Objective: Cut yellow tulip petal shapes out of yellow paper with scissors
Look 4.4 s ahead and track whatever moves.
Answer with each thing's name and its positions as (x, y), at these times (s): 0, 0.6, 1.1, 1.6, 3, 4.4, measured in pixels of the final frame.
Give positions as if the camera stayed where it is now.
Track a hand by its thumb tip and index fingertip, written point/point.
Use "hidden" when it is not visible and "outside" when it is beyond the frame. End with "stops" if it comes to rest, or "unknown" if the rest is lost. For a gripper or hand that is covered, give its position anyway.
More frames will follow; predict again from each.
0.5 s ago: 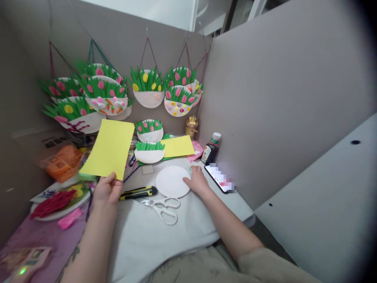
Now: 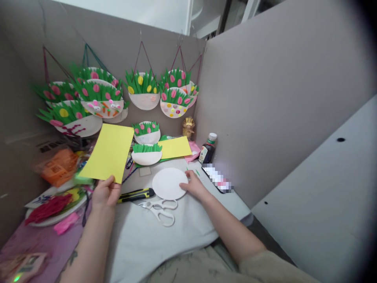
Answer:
yellow paper sheet: (108, 153) (109, 154) (107, 154) (100, 157) (125, 154) hidden
white scissors: (158, 208) (158, 208) (158, 208) (164, 212) (184, 166) (165, 182)
black and yellow utility knife: (135, 196) (135, 196) (135, 196) (135, 196) (169, 164) (174, 164)
white paper plate: (170, 183) (206, 182) stops
left hand: (114, 176)/(105, 166) (113, 176)/(105, 167) (112, 177)/(104, 167) (105, 178)/(95, 168) (120, 178)/(118, 171) unknown
right hand: (183, 184)/(185, 174) (197, 188)/(193, 180) (193, 191)/(187, 187) (180, 213)/(175, 208) (184, 164)/(184, 161) (160, 191)/(161, 191)

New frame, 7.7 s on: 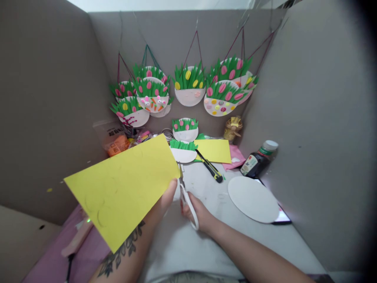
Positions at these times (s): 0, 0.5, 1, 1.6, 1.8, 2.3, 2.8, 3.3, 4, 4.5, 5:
yellow paper sheet: hidden hidden (128, 179) (131, 175) (133, 173) (137, 166) (141, 163) (143, 158) (157, 148) (179, 148) (179, 170)
white scissors: (186, 197) (187, 197) (188, 197) (189, 195) (189, 195) (190, 194) (192, 194) stops
right hand: (180, 208)/(182, 205) (181, 208)/(186, 207) (184, 208)/(188, 205) (188, 208)/(189, 204) (189, 207)/(190, 204) (190, 208)/(191, 203) (194, 209)/(193, 204) (196, 210)/(195, 206) stops

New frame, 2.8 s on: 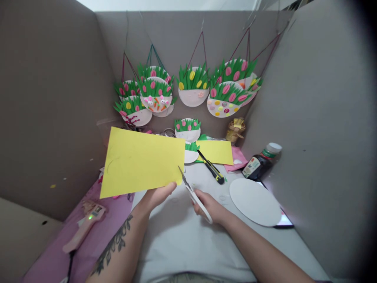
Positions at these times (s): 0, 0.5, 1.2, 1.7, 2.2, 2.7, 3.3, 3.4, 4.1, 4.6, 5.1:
yellow paper sheet: (144, 162) (146, 157) (160, 148) (182, 148) (181, 170) (185, 172) (188, 174) (189, 174) (191, 177) (191, 177) (185, 170)
left hand: (173, 183)/(171, 189) (172, 184)/(170, 190) (172, 183)/(169, 190) (173, 176)/(173, 179) (175, 179)/(175, 183) (174, 180)/(173, 184) (174, 181)/(173, 187) (174, 182)/(172, 187) (175, 183)/(174, 189) (174, 184)/(172, 191) (169, 172)/(170, 177)
right hand: (195, 209)/(194, 205) (197, 210)/(197, 207) (199, 211)/(201, 206) (200, 212)/(200, 206) (199, 212)/(198, 206) (199, 212)/(200, 207) (200, 213)/(200, 207) (200, 213)/(200, 207) (203, 215)/(202, 211) (203, 215)/(202, 210) (198, 217)/(195, 211)

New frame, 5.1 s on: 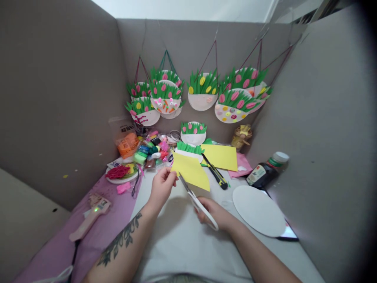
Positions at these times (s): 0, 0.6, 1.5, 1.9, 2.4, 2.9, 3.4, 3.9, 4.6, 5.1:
yellow paper sheet: (191, 171) (182, 175) (184, 175) (188, 175) (187, 178) (191, 174) (194, 175) (196, 175) (194, 174) (190, 171)
left hand: (175, 172)/(176, 177) (174, 172)/(174, 175) (174, 169)/(170, 174) (178, 173)/(176, 176) (178, 176)/(175, 180) (179, 179)/(176, 183) (178, 180)/(176, 184) (179, 182)/(176, 185) (178, 184)/(175, 187) (180, 176)/(177, 181)
right hand: (200, 219)/(198, 213) (218, 214)/(205, 217) (206, 215)/(197, 219) (205, 213)/(198, 216) (210, 214)/(198, 218) (210, 218)/(197, 217) (204, 222)/(200, 217) (203, 224)/(201, 217) (208, 224)/(204, 216) (202, 220)/(200, 214)

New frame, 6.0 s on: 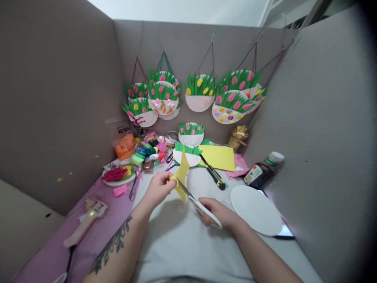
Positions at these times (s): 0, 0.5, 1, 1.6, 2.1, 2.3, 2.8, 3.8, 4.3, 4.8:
yellow paper sheet: (183, 175) (184, 175) (183, 177) (185, 175) (182, 173) (181, 174) (181, 171) (181, 172) (180, 173) (177, 168)
right hand: (205, 223)/(202, 215) (205, 222)/(202, 214) (207, 221)/(203, 214) (202, 220)/(201, 212) stops

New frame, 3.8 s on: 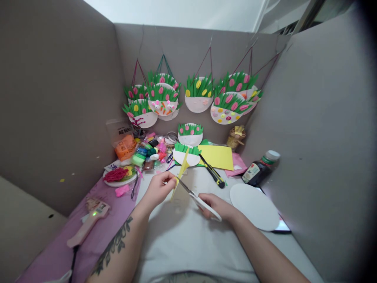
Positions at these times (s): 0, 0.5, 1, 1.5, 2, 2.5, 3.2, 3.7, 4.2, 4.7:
yellow paper sheet: (181, 171) (181, 172) (178, 167) (180, 182) stops
white scissors: (199, 200) (198, 200) (199, 201) (203, 187) (215, 174) (207, 158) (186, 162) stops
small yellow paper petal: hidden hidden (175, 181) (161, 171) hidden hidden (178, 144) stops
left hand: (175, 180)/(176, 184) (176, 181)/(175, 186) (174, 180)/(173, 186) (163, 170)/(162, 175) (184, 177)/(183, 178) (192, 159)/(192, 151) (182, 143)/(179, 145) stops
right hand: (204, 216)/(203, 210) (203, 216)/(203, 210) (202, 216)/(204, 210) (202, 200)/(201, 198) (206, 182)/(206, 184) (198, 166)/(204, 165) (181, 168)/(185, 171) (181, 169)/(186, 170) stops

